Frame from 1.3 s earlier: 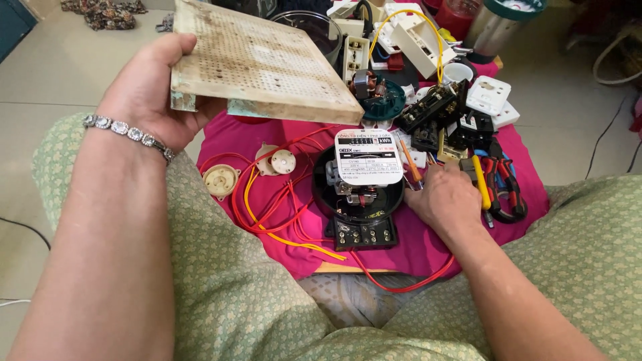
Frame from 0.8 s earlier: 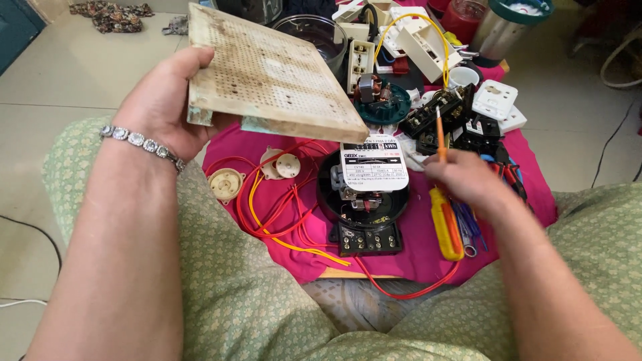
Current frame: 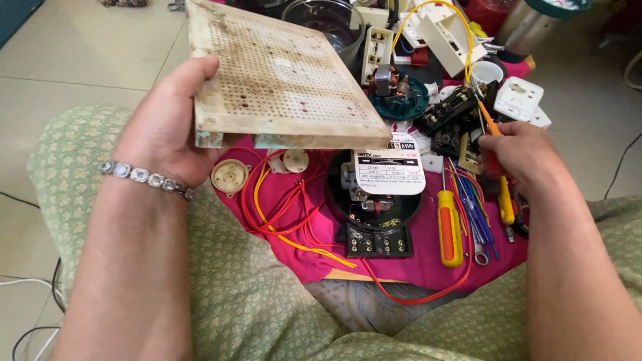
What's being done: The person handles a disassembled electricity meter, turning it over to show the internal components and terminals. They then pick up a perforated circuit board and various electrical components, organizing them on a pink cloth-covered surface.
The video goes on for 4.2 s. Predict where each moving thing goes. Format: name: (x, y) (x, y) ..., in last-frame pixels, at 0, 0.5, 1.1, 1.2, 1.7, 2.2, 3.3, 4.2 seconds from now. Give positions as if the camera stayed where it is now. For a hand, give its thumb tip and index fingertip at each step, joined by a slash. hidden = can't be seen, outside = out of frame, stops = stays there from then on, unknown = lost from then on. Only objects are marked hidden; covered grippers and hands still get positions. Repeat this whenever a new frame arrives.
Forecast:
perforated cream plastic board: (281, 75) (282, 82) (281, 73) (279, 69) (279, 63) (261, 51) (372, 195) (360, 202)
black electricity meter with white faceplate: (377, 191) (377, 191) (377, 191) (377, 191) (376, 189) (441, 161) (503, 155) (467, 167)
thin orange screwdriver: (490, 122) (472, 199) (452, 191) (451, 190) (480, 215) (480, 215) hidden hidden
left hand: (208, 61)/(230, 66) (207, 60)/(239, 65) (191, 57)/(218, 60) (187, 51)/(211, 57) (182, 50)/(209, 55) (161, 48)/(195, 47) (328, 213)/(343, 215) (281, 160)/(280, 159)
right hand: (487, 140)/(483, 141) (472, 224)/(487, 220) (439, 213)/(466, 195) (436, 205)/(464, 177) (411, 181)/(414, 179) (501, 174)/(497, 157) (549, 176)/(539, 171) (514, 181)/(503, 170)

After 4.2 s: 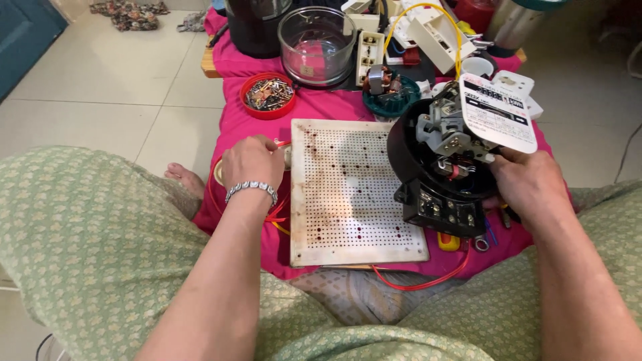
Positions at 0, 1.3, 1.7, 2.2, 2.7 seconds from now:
black electricity meter with white faceplate: (453, 155) (458, 155) (458, 156) (463, 154) (489, 146)
small white round lamp socket: (284, 156) (277, 135) stops
left hand: (273, 153)/(273, 154) (262, 127)/(262, 131) (268, 127)/(265, 133) (255, 124)/(255, 123) (259, 125)/(253, 120)
right hand: (496, 165)/(487, 156) (503, 169)/(497, 163) (505, 164)/(503, 164) (507, 170)/(508, 170) (533, 167)/(528, 171)

